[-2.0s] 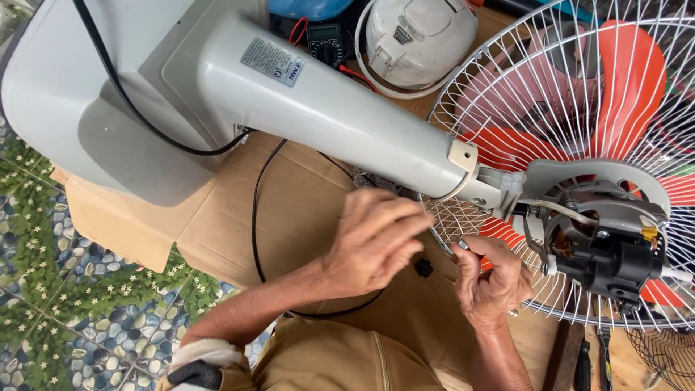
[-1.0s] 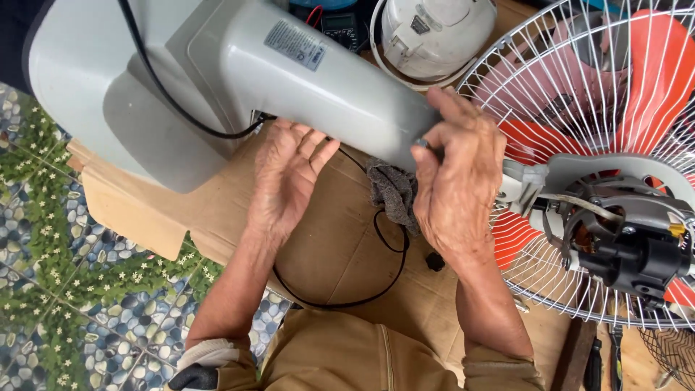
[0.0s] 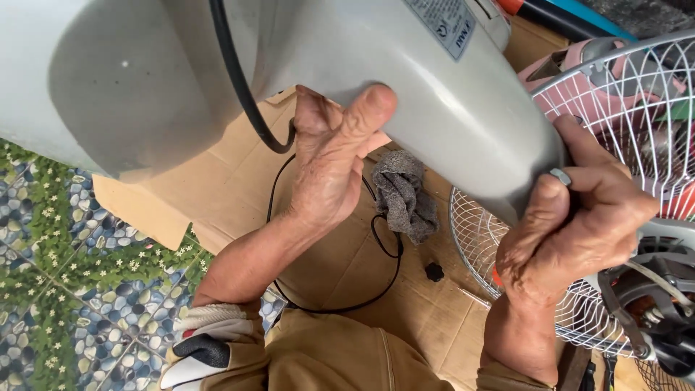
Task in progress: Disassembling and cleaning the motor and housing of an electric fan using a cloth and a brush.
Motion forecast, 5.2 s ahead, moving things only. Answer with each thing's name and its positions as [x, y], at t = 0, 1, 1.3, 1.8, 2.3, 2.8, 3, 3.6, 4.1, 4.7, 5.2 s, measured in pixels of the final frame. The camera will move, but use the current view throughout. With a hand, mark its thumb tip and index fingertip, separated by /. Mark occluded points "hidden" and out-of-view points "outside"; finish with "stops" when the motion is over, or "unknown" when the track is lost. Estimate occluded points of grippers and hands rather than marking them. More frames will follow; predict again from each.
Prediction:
grey electric fan with orange blades: [483, 130] [405, 131] [408, 132] [425, 151] stops
small metal bolt: [559, 177] [428, 146] [440, 157] [435, 258] [479, 240] [484, 231] [486, 234] [506, 217] [505, 211] stops
left hand: [378, 108]/[329, 127] [302, 109]/[302, 83] [300, 113]/[315, 88] [334, 155]/[318, 152] [471, 243]/[474, 252] [476, 230]/[481, 238] [478, 231]/[482, 236] [481, 222]/[491, 228] [478, 220]/[487, 226] [481, 223]/[483, 225] [483, 226]/[489, 227]
right hand: [562, 183]/[580, 175] [423, 148]/[441, 146] [440, 153]/[452, 153] [429, 258]/[438, 251] [486, 240]/[488, 233] [482, 231]/[494, 232] [485, 229]/[499, 231] [498, 219]/[517, 217] [498, 207]/[514, 210] [496, 211]/[506, 213] [504, 209]/[512, 210]

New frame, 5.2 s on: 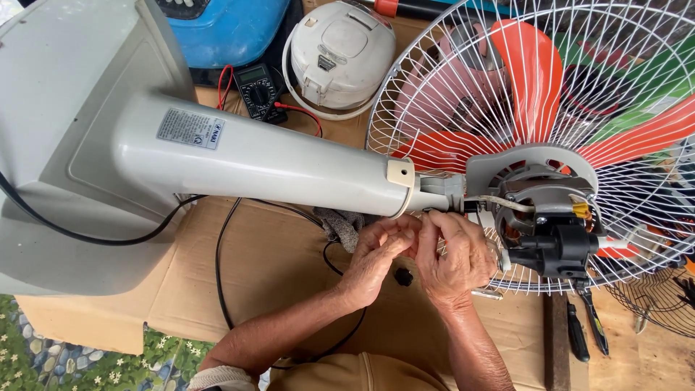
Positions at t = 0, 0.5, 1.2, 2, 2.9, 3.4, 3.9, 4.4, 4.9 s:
left hand: [416, 231]/[423, 229] [416, 233]/[424, 224] [376, 192]/[409, 164] [388, 191]/[411, 167] [385, 193]/[406, 170] [390, 173]/[406, 168] stops
right hand: [427, 212]/[433, 211] [429, 238]/[429, 211] [387, 270]/[431, 217] [440, 218]/[435, 212] [417, 237]/[430, 246] [435, 237]/[438, 213] [433, 231]/[445, 225] [432, 234]/[439, 243] [422, 231]/[438, 215]

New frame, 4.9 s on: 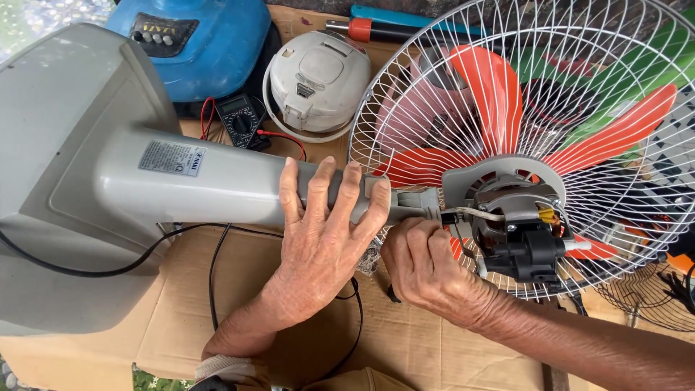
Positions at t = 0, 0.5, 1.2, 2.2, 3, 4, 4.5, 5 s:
grey electric fan with orange blades: [337, 195] [340, 195] [355, 198] [363, 196] [360, 196] stops
left hand: [364, 189]/[379, 183] [363, 189]/[382, 181] [365, 209]/[390, 181] [377, 202]/[396, 184] [376, 206]/[396, 183] [372, 204]/[396, 182] stops
right hand: [397, 242]/[412, 226] [409, 240]/[419, 235] [423, 226]/[435, 223] [408, 236]/[428, 231] [426, 240]/[418, 248] [406, 236]/[423, 230] [415, 235]/[430, 233] [408, 237]/[417, 244]

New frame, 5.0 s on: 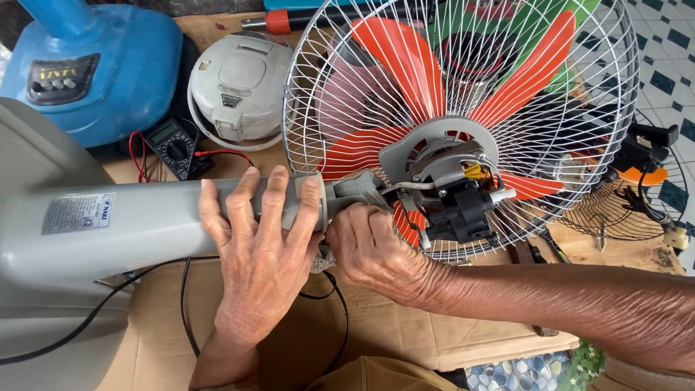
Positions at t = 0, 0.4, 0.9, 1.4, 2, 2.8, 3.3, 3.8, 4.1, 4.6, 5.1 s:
grey electric fan with orange blades: [282, 209] [280, 208] [292, 211] [296, 202] [294, 207] [276, 208] stops
left hand: [299, 205]/[312, 180] [338, 218]/[311, 181] [367, 233]/[307, 191] [368, 204]/[313, 180] [338, 196]/[320, 185] [349, 217]/[346, 222] [348, 217]/[346, 222] [352, 213]/[346, 225] [348, 222]/[351, 224] [349, 221]/[351, 220] [357, 220]/[347, 221]
right hand: [344, 231]/[359, 235] [351, 220]/[365, 236] [358, 186]/[379, 192] [360, 202]/[383, 190] [351, 208]/[371, 186] [364, 218]/[391, 190] [388, 218]/[414, 194] [386, 223]/[409, 194] [385, 221]/[414, 198] stops

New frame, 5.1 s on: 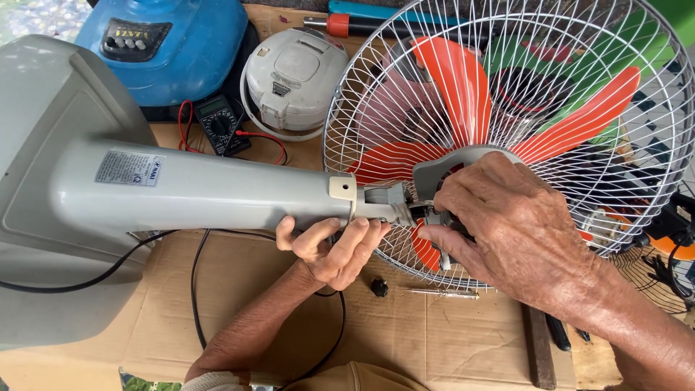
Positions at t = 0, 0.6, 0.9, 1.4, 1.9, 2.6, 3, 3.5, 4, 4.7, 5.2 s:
grey electric fan with orange blades: [318, 198] [318, 199] [318, 198] [318, 197] [316, 202] [307, 202] [307, 203] [307, 205] [305, 203] [311, 196] [298, 199]
grey cleaning cloth: hidden hidden hidden hidden [299, 247] [299, 247] [299, 247] [329, 252] [252, 289] [245, 203] [115, 206]
left hand: [388, 225]/[379, 224] [381, 223]/[382, 225] [389, 221]/[383, 224] [384, 222]/[379, 224] [375, 258]/[373, 259] [362, 279]/[366, 280] [367, 280]/[363, 283] [329, 250]/[326, 220] [299, 268]/[302, 270] [382, 217]/[365, 174] [184, 195]/[174, 222]
right hand: [418, 227]/[449, 213] [420, 228]/[449, 216] [419, 227]/[454, 219] [420, 230]/[450, 215] [417, 228]/[447, 216] [419, 232]/[444, 211] [420, 231]/[441, 211] [419, 233]/[441, 211] [418, 231]/[438, 205] [422, 230]/[440, 204] [415, 232]/[432, 206]

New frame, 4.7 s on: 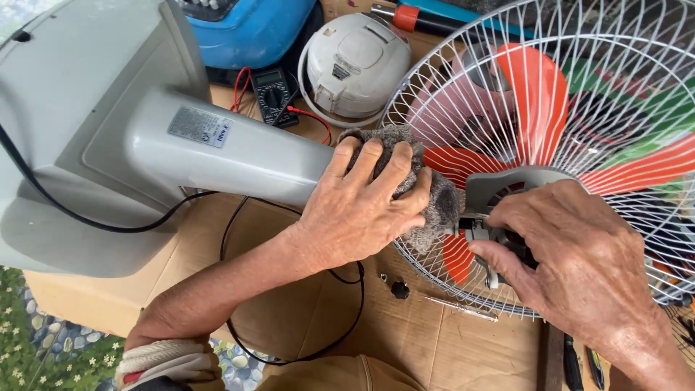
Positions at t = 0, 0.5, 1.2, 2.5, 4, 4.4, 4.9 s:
grey electric fan with orange blades: [364, 185] [349, 185] [342, 192] [351, 183] [339, 181] [345, 181] [341, 185]
grey cleaning cloth: [404, 179] [216, 157] [155, 149] [266, 213] [182, 204] [263, 246] [197, 218]
left hand: [428, 220]/[426, 173] [248, 160]/[232, 184] [120, 162]/[153, 162] [318, 215]/[298, 207] [284, 219]/[261, 180] [374, 213]/[379, 231] [232, 212]/[188, 199]
right hand: [473, 241]/[498, 219] [465, 242]/[488, 219] [466, 249]/[491, 223] [466, 250]/[489, 225] [458, 259]/[477, 233] [472, 263]/[484, 227] [464, 266]/[480, 235]

